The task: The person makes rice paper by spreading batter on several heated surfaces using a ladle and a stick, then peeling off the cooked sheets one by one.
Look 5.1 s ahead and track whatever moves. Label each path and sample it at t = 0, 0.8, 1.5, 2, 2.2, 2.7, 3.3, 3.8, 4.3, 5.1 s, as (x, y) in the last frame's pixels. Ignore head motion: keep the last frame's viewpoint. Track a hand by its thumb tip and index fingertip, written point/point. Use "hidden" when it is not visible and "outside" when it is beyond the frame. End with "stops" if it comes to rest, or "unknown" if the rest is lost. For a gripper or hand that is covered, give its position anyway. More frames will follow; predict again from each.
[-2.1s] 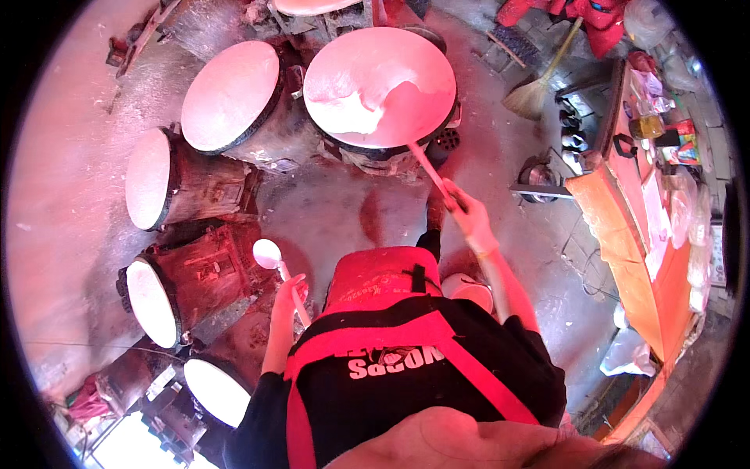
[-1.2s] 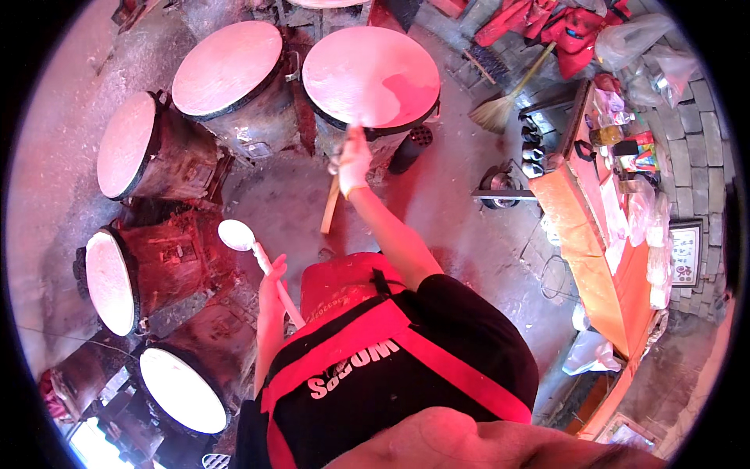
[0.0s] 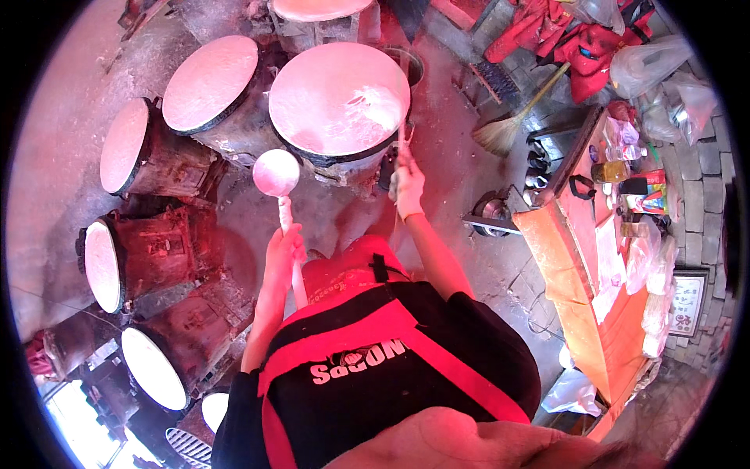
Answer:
metal ladle with pale handle: (286, 217) (329, 158) (200, 209) (181, 229) (166, 236) (158, 239) (153, 314) (160, 368) (160, 380) (269, 443)
long flat wooden stick: (401, 152) (367, 172) (376, 190) (293, 72) (295, 52) (281, 54) (124, 207) (124, 323) (53, 310) (158, 450)
round rice paper sheet: (102, 266) (102, 266) (102, 266) (102, 266) (102, 266) (102, 266) (102, 266) (101, 272) (76, 293) outside
left hand: (296, 227)/(299, 226) (336, 154)/(335, 158) (194, 214)/(205, 215) (183, 229)/(186, 229) (169, 239)/(174, 235) (157, 240)/(162, 233) (152, 307)/(155, 307) (161, 368)/(159, 362) (158, 381)/(156, 375) (268, 443)/(265, 440)
right hand: (397, 160)/(395, 150) (374, 195)/(371, 185) (372, 221)/(382, 207) (289, 93)/(286, 93) (288, 68)/(290, 65) (277, 73)/(277, 69) (142, 208)/(145, 208) (121, 290)/(117, 287) (68, 299)/(71, 297) (164, 456)/(167, 456)

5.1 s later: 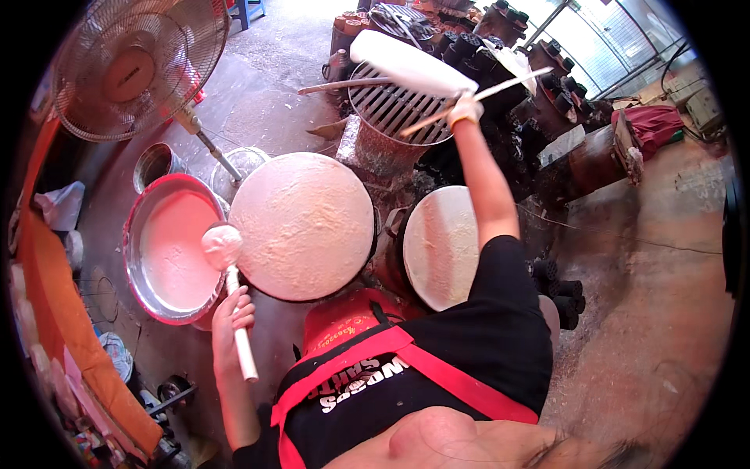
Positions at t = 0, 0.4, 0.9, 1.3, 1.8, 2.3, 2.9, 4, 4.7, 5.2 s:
metal ladle with pale handle: (233, 291) (212, 305) (173, 283) (188, 261) (111, 258) (91, 279) (463, 406) (561, 358) (481, 362) (451, 357)
long flat wooden stick: (478, 100) (450, 144) (260, 223) (196, 263) (179, 269) (158, 264) (489, 402) (514, 392) (505, 388) (512, 390)
round rice paper sheet: (410, 63) (408, 93) stops
left hand: (233, 292)/(241, 289) (205, 309)/(219, 300) (179, 294)/(179, 285) (187, 259)/(191, 259) (102, 252)/(112, 254) (89, 276)/(94, 283) (460, 414)/(454, 402) (555, 366)/(554, 361) (469, 381)/(464, 380) (443, 379)/(436, 377)
right hand: (468, 89)/(463, 92) (438, 138)/(434, 143) (270, 253)/(271, 243) (211, 278)/(202, 258) (220, 293)/(200, 271) (205, 294)/(185, 272) (462, 435)/(469, 423) (495, 403)/(504, 400) (501, 390)/(504, 387) (508, 392)/(513, 388)

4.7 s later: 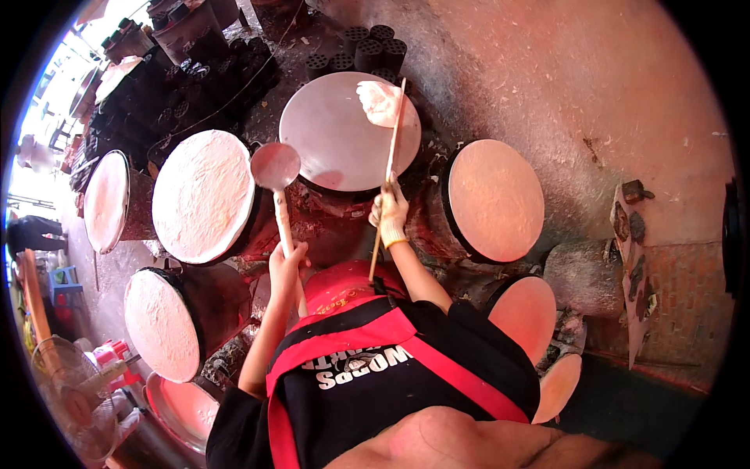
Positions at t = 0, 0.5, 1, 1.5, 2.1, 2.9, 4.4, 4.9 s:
metal ladle with pale handle: (284, 220) (273, 250) (287, 253) (306, 272) (317, 282) (280, 291) (331, 273) (342, 260)
long flat wooden stick: (390, 174) (397, 165) (405, 142) (392, 137) (387, 131) (377, 192) (410, 179) (414, 166)
left hand: (305, 242)/(302, 246) (297, 268)/(292, 274) (314, 269)/(313, 273) (334, 277)/(338, 283) (346, 289)/(347, 298) (304, 314)/(302, 309) (357, 296)/(356, 295) (356, 274)/(355, 272)
right hand: (386, 182)/(390, 173) (395, 173)/(398, 162) (406, 152)/(402, 147) (415, 144)/(404, 139) (396, 133)/(386, 131) (381, 219)/(374, 213) (421, 190)/(413, 184) (413, 179)/(409, 171)

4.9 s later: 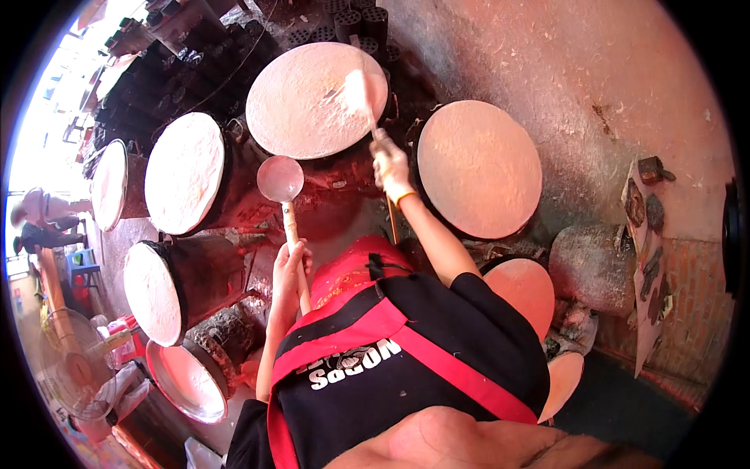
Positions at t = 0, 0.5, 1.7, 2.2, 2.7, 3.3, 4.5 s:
metal ladle with pale handle: (289, 229) (294, 174) (205, 298) (172, 329) (143, 326) (120, 314) (149, 164)
long flat wooden stick: (375, 131) (377, 142) (264, 185) (195, 229) (101, 173) (117, 134) (240, 144)
round rice paper sheet: (184, 174) (184, 174) (184, 174) (179, 178) (127, 169) (105, 182) (108, 189)
left hand: (301, 244)/(304, 242) (302, 183)/(300, 190) (215, 299)/(214, 306) (177, 336)/(179, 329) (146, 339)/(147, 327) (123, 314)/(126, 313) (152, 179)/(151, 175)
right hand: (373, 145)/(372, 136) (387, 158)/(387, 149) (287, 220)/(289, 200) (213, 212)/(204, 203) (102, 173)/(104, 168) (113, 143)/(117, 146) (252, 148)/(246, 141)

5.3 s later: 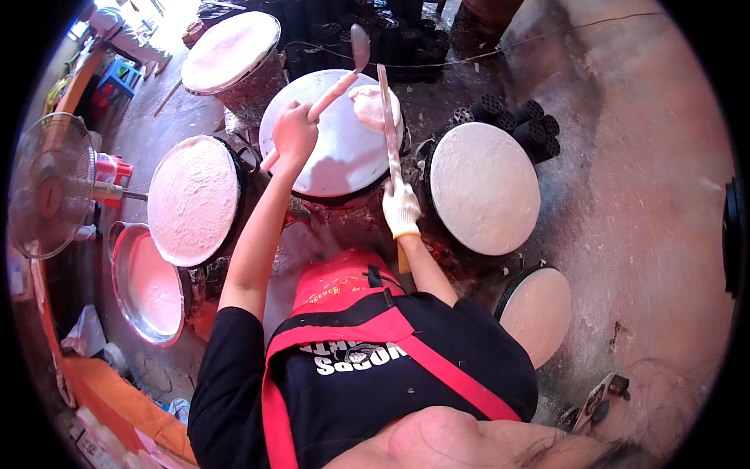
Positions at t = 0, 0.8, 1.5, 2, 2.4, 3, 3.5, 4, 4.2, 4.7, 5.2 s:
metal ladle with pale handle: (328, 97) (238, 247) (243, 264) (280, 284) (281, 289) (270, 290) (240, 253) (209, 311) (215, 313) (241, 292) (277, 268)
long flat wooden stick: (394, 164) (355, 153) (384, 151) (380, 131) (370, 121) (350, 166) (366, 212) (265, 173) (301, 202) (333, 212) (384, 181)
left hand: (309, 116)/(313, 115) (255, 255)/(259, 263) (266, 264)/(266, 272) (298, 277)/(302, 277) (300, 284)/(301, 278) (292, 289)/(291, 284) (256, 265)/(258, 262) (228, 322)/(230, 316) (234, 325)/(235, 317) (261, 308)/(264, 298) (301, 286)/(302, 276)
right hand: (387, 182)/(395, 161) (361, 157)/(360, 150) (383, 160)/(383, 151) (384, 138)/(379, 132) (377, 131)/(370, 126) (385, 170)/(377, 168) (397, 242)/(390, 230) (265, 176)/(266, 172) (296, 205)/(305, 193) (331, 220)/(333, 207) (394, 195)/(392, 187)

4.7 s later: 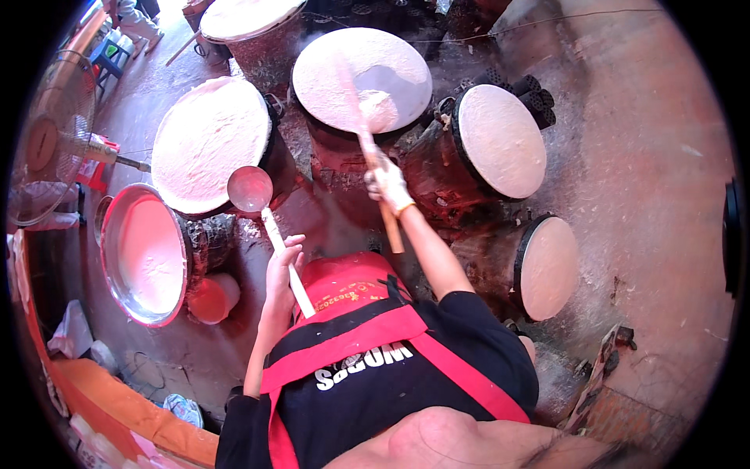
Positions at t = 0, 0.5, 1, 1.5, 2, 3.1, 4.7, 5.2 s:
metal ladle with pale handle: (273, 232) (319, 201) (320, 189) (321, 182) (322, 162) (298, 205) (168, 249) (162, 284)
long flat wooden stick: (369, 152) (416, 127) (431, 109) (402, 130) (393, 141) (412, 133) outside (304, 16)
round rice paper sheet: (210, 144) (210, 144) (210, 144) (210, 144) (210, 144) (210, 144) outside (246, 5)
left hand: (297, 249)/(299, 239) (345, 220)/(345, 210) (348, 204)/(350, 204) (335, 201)/(335, 196) (333, 168)/(331, 172) (306, 211)/(309, 210) (169, 255)/(174, 246) (160, 291)/(165, 281)
right hand: (369, 158)/(368, 148) (427, 139)/(421, 135) (421, 117)/(422, 109) (400, 137)/(402, 131) (408, 162)/(407, 151) (421, 164)/(422, 151) outside (298, 11)/(294, 21)

